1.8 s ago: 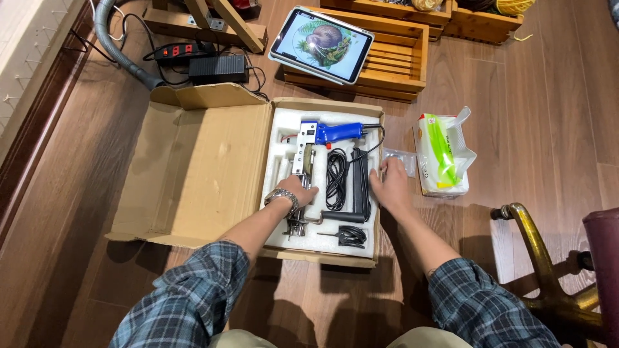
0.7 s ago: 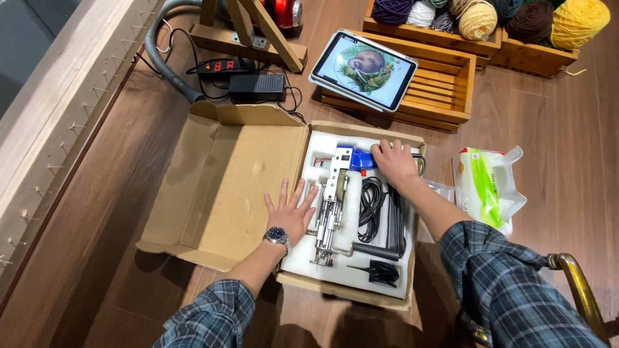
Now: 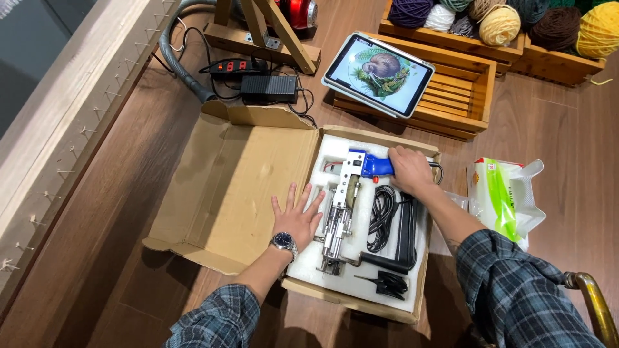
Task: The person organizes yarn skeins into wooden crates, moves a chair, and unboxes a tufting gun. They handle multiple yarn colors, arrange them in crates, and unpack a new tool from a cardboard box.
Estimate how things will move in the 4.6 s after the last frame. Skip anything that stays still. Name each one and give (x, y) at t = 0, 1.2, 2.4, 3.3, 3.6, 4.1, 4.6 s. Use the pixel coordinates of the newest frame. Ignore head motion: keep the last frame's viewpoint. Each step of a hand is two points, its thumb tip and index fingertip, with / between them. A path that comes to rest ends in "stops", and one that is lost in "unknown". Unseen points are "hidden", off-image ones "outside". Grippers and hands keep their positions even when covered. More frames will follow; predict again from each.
blue and silver tufting gun: (348, 189) (357, 183) (361, 182) (388, 78) (371, 73) (394, 102) (383, 70)
long black power cord: (382, 217) (382, 217) (382, 217) (382, 217) (382, 217) (397, 207) (406, 199)
left hand: (321, 214)/(323, 194) (321, 219)/(321, 196) (312, 266)/(325, 203) (334, 140)/(322, 152) (300, 121)/(298, 140) (302, 140)/(303, 172) (284, 131)/(285, 162)
right hand: (394, 175)/(394, 158) (404, 162)/(396, 152) (408, 169)/(396, 154) (429, 132)/(435, 118) (419, 151)/(450, 115) (390, 215)/(400, 194) (406, 201)/(416, 206)

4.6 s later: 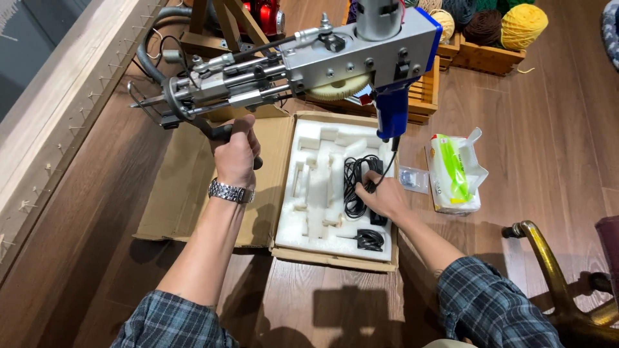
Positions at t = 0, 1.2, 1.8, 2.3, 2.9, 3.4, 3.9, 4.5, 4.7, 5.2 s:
blue and silver tufting gun: (324, 68) (279, 35) (297, 44) (320, 71) (291, 96) (271, 81) (293, 83) (308, 100) (305, 93) (299, 77)
cardboard box with foam insert: (279, 184) (279, 184) (279, 184) (279, 184) (279, 184) (282, 189) (269, 190) (223, 253) (181, 265) (164, 265)
long black power cord: (360, 184) (327, 208) (339, 197) (290, 253) (326, 306) (326, 306) (326, 306) (326, 306) (326, 306) (332, 321)
left hand: (249, 119)/(251, 144) (222, 98)/(225, 102) (233, 110)/(236, 114) (246, 111)/(241, 148) (231, 122)/(219, 154) (222, 123)/(210, 155) (235, 120)/(222, 155) (239, 135)/(225, 165) (233, 130)/(221, 161) (230, 129)/(237, 130)
right hand: (359, 185)/(369, 189) (378, 210)/(378, 184) (349, 174)/(345, 181) (285, 215)/(285, 226) (366, 193)/(371, 181) (360, 200)/(391, 179) (351, 199)/(383, 178) (307, 215)/(316, 190) (309, 226)/(300, 221) (346, 307)/(335, 302)

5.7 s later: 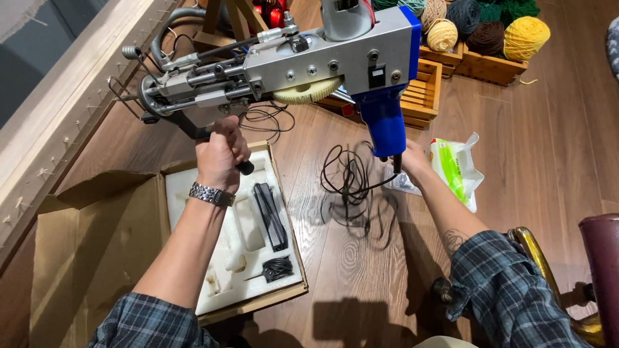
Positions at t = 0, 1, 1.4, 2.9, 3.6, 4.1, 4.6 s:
blue and silver tufting gun: (300, 70) (234, 187) (234, 192) (377, 214) stops
long black power cord: (353, 182) (358, 183) (358, 183) (382, 187) (312, 183) (373, 166) (373, 164)
left hand: (233, 121)/(234, 130) (211, 232)/(212, 241) (214, 236)/(213, 251) (383, 167)/(396, 155) (301, 160)/(302, 154) (346, 151)/(346, 143) (362, 128)/(362, 120)
right hand: (390, 140)/(388, 141) (273, 184)/(285, 199) (274, 185)/(293, 194) outside unknown

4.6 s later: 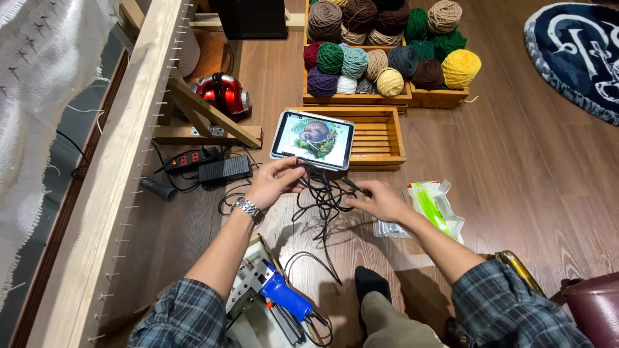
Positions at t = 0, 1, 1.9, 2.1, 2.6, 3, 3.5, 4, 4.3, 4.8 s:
long black power cord: (322, 198) (324, 205) (300, 224) (303, 226) (303, 222) (304, 227) (302, 227) (306, 226) (304, 232) (306, 238)
left hand: (301, 170)/(300, 161) (315, 184)/(320, 188) (269, 158)/(276, 158) (283, 161)/(283, 171) (289, 167)/(290, 181) (272, 174)/(271, 180) (265, 168)/(265, 172) (258, 161)/(267, 168) (260, 145)/(273, 168) (296, 157)/(301, 153)
right hand: (351, 203)/(352, 196) (437, 83)/(407, 100) (462, 115)/(449, 136) (387, 150)/(375, 163) (348, 168)/(346, 178) (433, 134)/(432, 146) (497, 106)/(499, 121) (508, 133)/(513, 151) (449, 154)/(438, 159) (384, 177)/(378, 169)

